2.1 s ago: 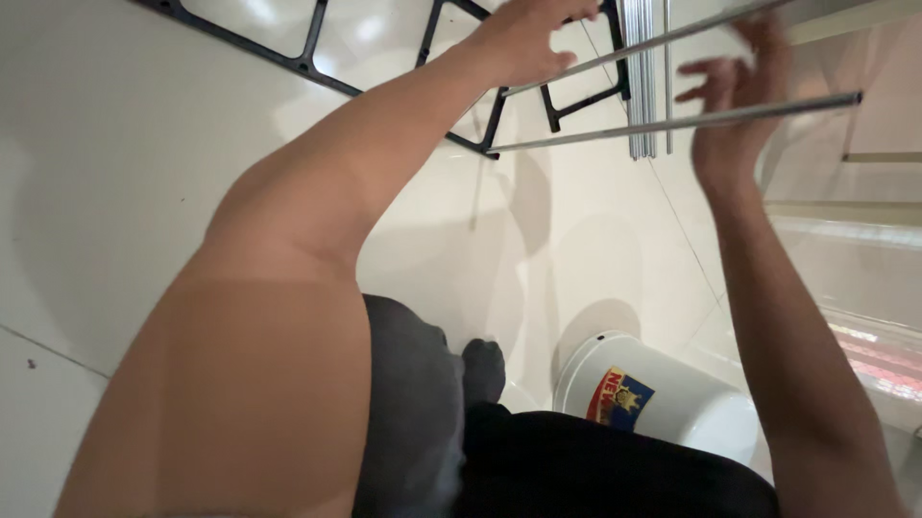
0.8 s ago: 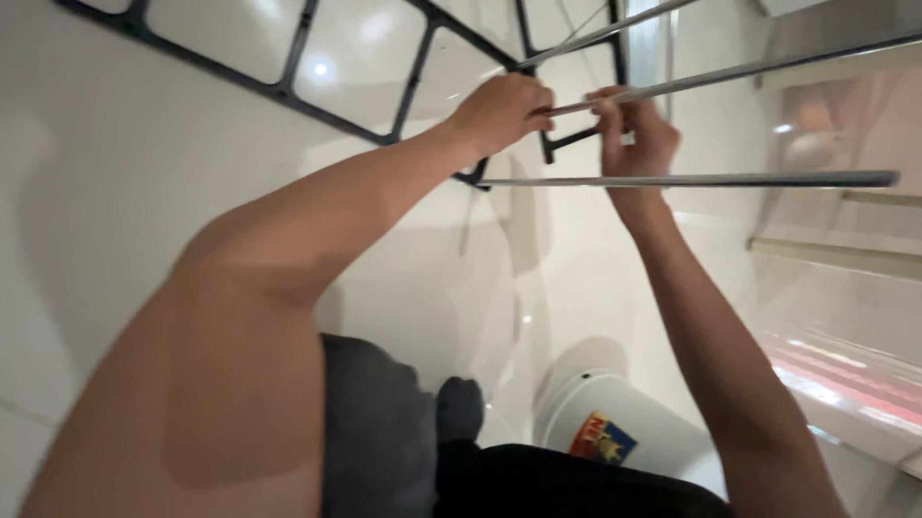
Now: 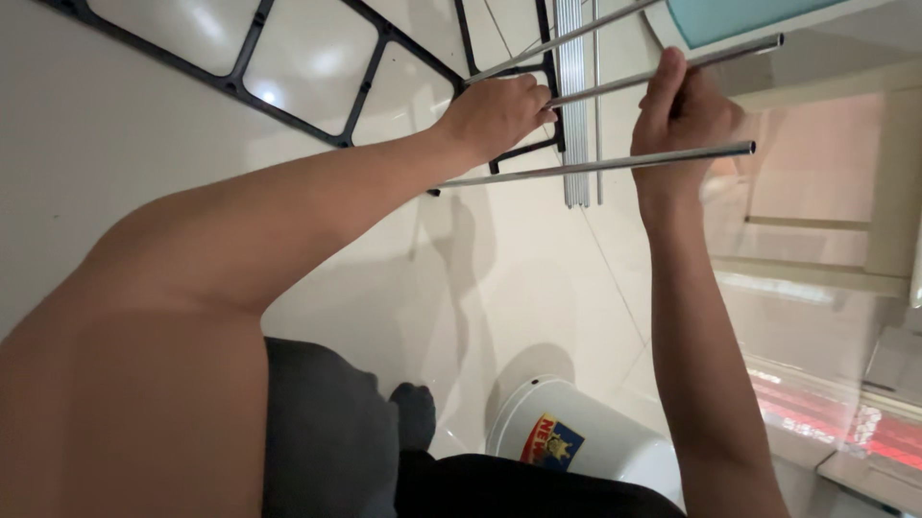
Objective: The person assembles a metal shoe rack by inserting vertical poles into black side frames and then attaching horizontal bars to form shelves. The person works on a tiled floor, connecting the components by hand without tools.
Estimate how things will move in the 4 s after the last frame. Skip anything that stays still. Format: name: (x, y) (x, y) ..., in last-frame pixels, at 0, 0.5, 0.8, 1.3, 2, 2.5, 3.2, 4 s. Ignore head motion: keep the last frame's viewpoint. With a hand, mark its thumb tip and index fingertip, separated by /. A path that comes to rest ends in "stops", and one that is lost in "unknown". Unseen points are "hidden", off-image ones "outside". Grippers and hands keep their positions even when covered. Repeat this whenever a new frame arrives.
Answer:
black plastic side frame: (267, 22) (254, 37) (251, 24) (249, 34) outside (334, 10) outside outside
silver metal rod: (641, 79) (639, 63) (638, 69) (573, 87) (593, 55) stops
silver metal rod: (598, 165) (598, 165) (598, 165) (598, 165) (575, 90) (560, 125) (566, 129) (569, 104)
left hand: (553, 115)/(530, 109) (546, 107)/(527, 104) (541, 110)/(519, 112) (537, 116)/(510, 115) (485, 155)/(489, 123) (513, 148)/(502, 140) (505, 149)/(496, 141) (531, 128)/(533, 122)
right hand: (677, 53)/(657, 102) (599, 68)/(588, 115) (561, 83)/(561, 132) (634, 56)/(621, 106) (593, 121)/(596, 109) (568, 112)/(574, 139) (566, 130)/(572, 156) (571, 102)/(572, 123)

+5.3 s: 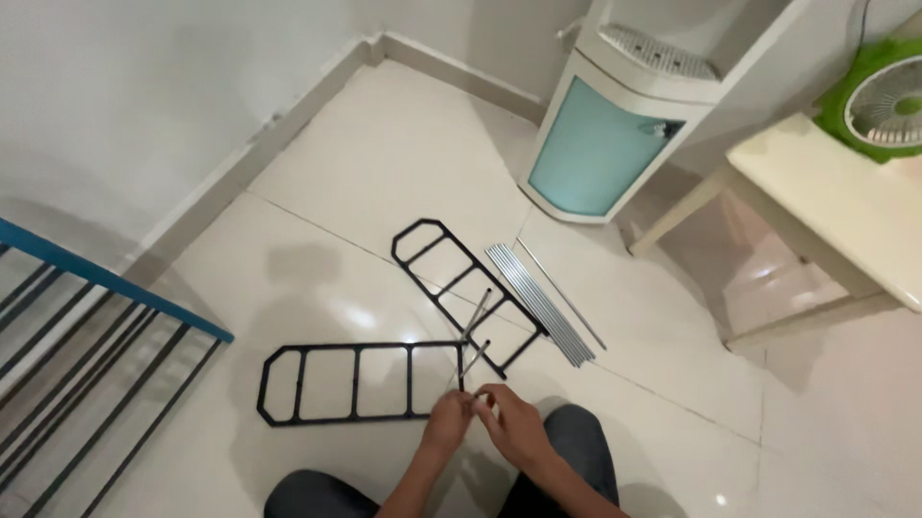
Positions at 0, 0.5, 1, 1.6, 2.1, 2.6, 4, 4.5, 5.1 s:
black plastic side frame: (357, 381) (342, 399) (339, 417) (338, 440) (352, 435) (343, 421) (345, 443) stops
silver metal rod: (475, 360) (475, 360) (475, 360) (460, 402) (453, 429) (480, 435) stops
silver metal rod: (475, 403) (456, 399) (439, 433) (465, 472) (465, 472) (447, 482) (493, 471) stops
silver metal rod: hidden hidden hidden hidden hidden hidden (556, 371) (416, 440) (406, 486)
left hand: (476, 404)/(475, 406) (464, 411)/(469, 413) (468, 430)/(474, 423) (475, 407)/(469, 393) (454, 416)/(449, 409) (414, 478)/(410, 463) (450, 479)/(442, 455) (416, 497)/(411, 483) (413, 480)/(409, 471)
right hand: (481, 407)/(485, 393) (446, 370)/(447, 367) (417, 396)/(431, 400) (450, 355)/(452, 366) (514, 380)/(508, 379) (567, 397)/(571, 382) (488, 471)/(490, 464) (439, 471)/(433, 442) (403, 495)/(405, 480)

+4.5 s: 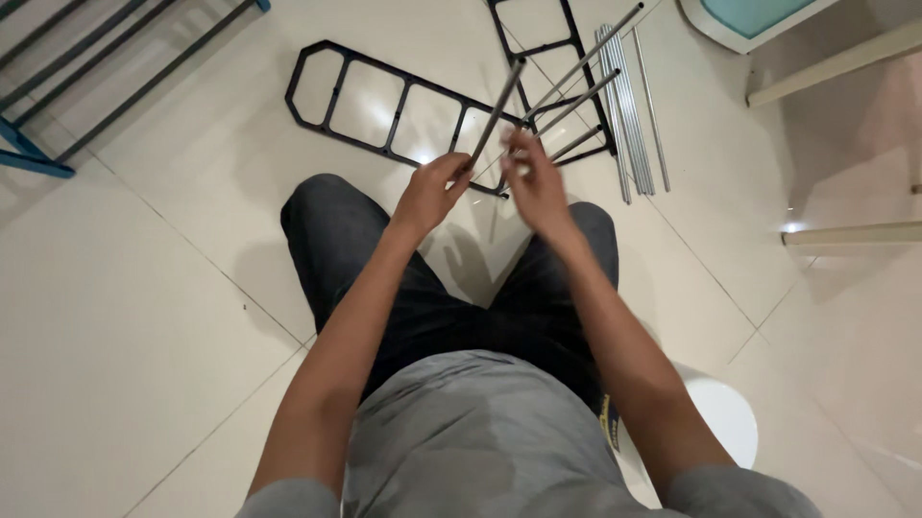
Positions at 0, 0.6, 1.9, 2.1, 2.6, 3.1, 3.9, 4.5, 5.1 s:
black plastic side frame: (398, 115) (398, 115) (398, 115) (398, 115) (398, 115) (398, 115) (398, 115) (421, 129) (436, 122)
silver metal rod: (493, 118) (470, 154) (466, 159) (466, 156) (481, 146) (490, 158) (502, 151) (495, 152) (487, 157)
left hand: (471, 173)/(469, 161) (465, 167)/(463, 159) (462, 173)/(453, 171) (461, 169)/(451, 170) (466, 156)/(472, 135) (457, 171)/(473, 162) (483, 152)/(479, 152) (480, 153)/(476, 160) (474, 160)/(479, 154)
right hand: (503, 158)/(507, 129) (483, 134)/(493, 117) (480, 146)/(482, 134) (478, 143)/(482, 131) (480, 139)/(479, 128) (489, 151)/(484, 145) (486, 138)/(490, 139) (485, 138)/(491, 138) (477, 140)/(487, 139)

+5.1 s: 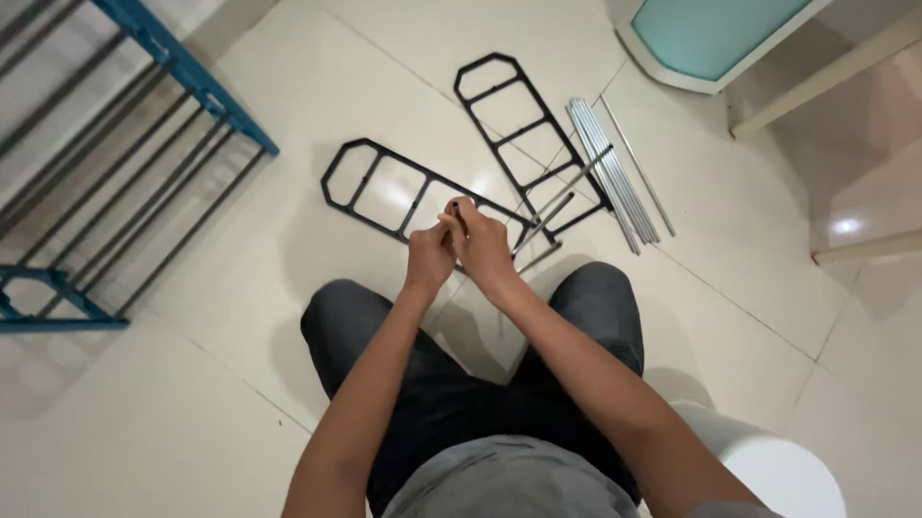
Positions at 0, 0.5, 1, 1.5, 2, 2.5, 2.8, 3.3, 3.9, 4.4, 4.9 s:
black plastic side frame: (413, 206) (425, 206) (431, 208) (423, 213) (436, 214) (414, 192) (401, 193) (394, 211) (393, 212) (398, 204) (396, 197)
silver metal rod: (542, 226) (542, 226) (542, 226) (542, 226) (542, 226) (542, 226) (542, 226) (485, 276) (479, 294) stops
silver metal rod: (532, 263) (532, 263) (532, 263) (520, 282) (514, 283) (444, 299) (442, 289) (442, 289) (443, 283) (436, 284) (431, 282)
silver metal rod: (448, 230) (451, 219) (394, 237) stops
silver metal rod: hidden hidden (614, 191) (614, 191) (626, 203) (627, 197) (703, 192) (690, 171) (536, 154) (543, 162) (515, 171)
left hand: (453, 230)/(456, 224) (452, 227)/(453, 226) (506, 296)/(488, 273) (495, 295)/(492, 295) (489, 304)/(490, 303) (451, 297)/(436, 290) (485, 284)/(460, 274) (479, 281)/(464, 274) (450, 277)/(435, 270) (446, 272)/(438, 283) (439, 276)/(434, 270)
right hand: (442, 216)/(451, 213) (453, 253)/(456, 219) (537, 288)/(542, 272) (603, 266)/(608, 257) (639, 273)/(646, 266) (644, 278)/(654, 271) (638, 263)/(645, 263) (573, 258)/(565, 264) (516, 214)/(520, 209) (520, 208)/(524, 208) (513, 229)/(520, 231)

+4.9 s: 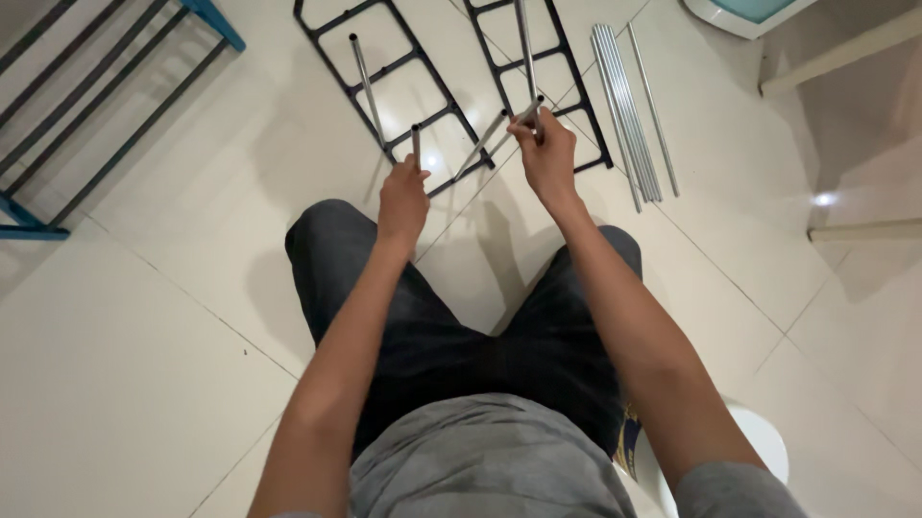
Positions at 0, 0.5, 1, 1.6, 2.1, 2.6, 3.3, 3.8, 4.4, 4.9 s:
black plastic side frame: (383, 69) (449, 70) stops
silver metal rod: (416, 161) (385, 140) (386, 163) stops
silver metal rod: (526, 50) (518, 78) (553, 87) (504, 110) (518, 89) (514, 92) (510, 92) (511, 94) (512, 94) (514, 83)
left hand: (424, 172)/(419, 165) (389, 147)/(383, 151) (468, 187)/(462, 180) (521, 98)/(511, 63) (539, 102)/(536, 90) (527, 101)/(532, 90) (526, 98)/(524, 97) (524, 98)/(525, 93) (529, 94)/(515, 97) (526, 83)/(518, 87)
right hand: (514, 122)/(521, 126) (504, 171)/(512, 174) (517, 169)/(535, 140) (521, 202)/(526, 190) (555, 147)/(565, 117) (540, 72)/(535, 68) (535, 77)/(528, 71) (533, 79)/(531, 66) (530, 70)/(534, 69) (536, 56)/(537, 53)

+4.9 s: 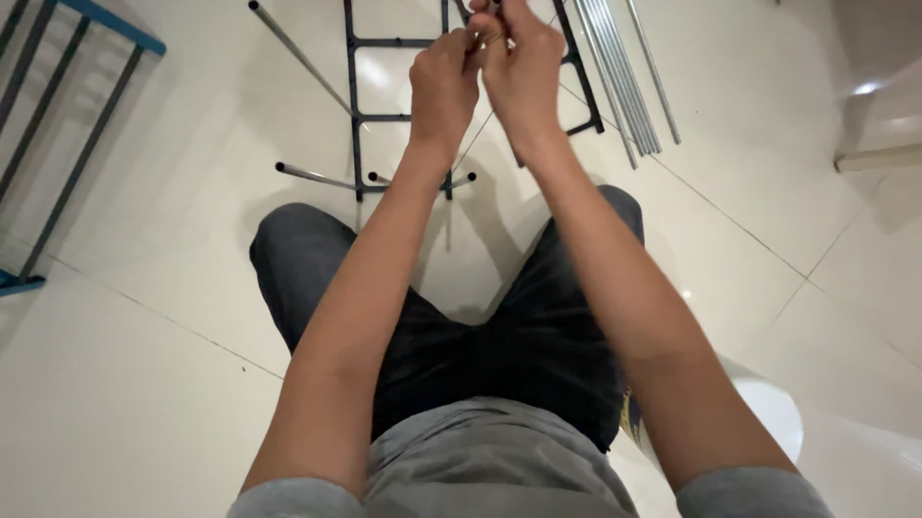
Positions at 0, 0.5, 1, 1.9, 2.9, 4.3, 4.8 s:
black plastic side frame: (396, 43) (396, 43) (396, 43) (421, 49) (420, 15) (403, 67) (370, 123)
silver metal rod: (383, 180) (383, 180) (383, 180) (404, 148) (369, 123) (357, 179) (358, 202)
silver metal rod: (317, 177) (317, 177) (317, 177) (317, 177) (317, 177) (317, 177) (281, 174)
silver metal rod: (475, 43) (469, 55) (473, 71) (478, 82) (449, 78) stops
silver metal rod: hidden hidden (625, 78) (625, 78) (625, 78) (645, 39) (501, 63)
left hand: (480, 45)/(472, 50) (468, 65)/(450, 38) (450, 143)/(451, 128) (419, 162)/(412, 164) (454, 180)/(415, 169) (407, 212)/(410, 205) (311, 169)/(327, 164)
right hand: (480, 14)/(481, 9) (467, 23)/(469, 20) (474, 70)/(476, 51) (490, 37)/(494, 34) (629, 149)/(636, 136) (584, 149)/(584, 142) (457, 179)/(448, 182)

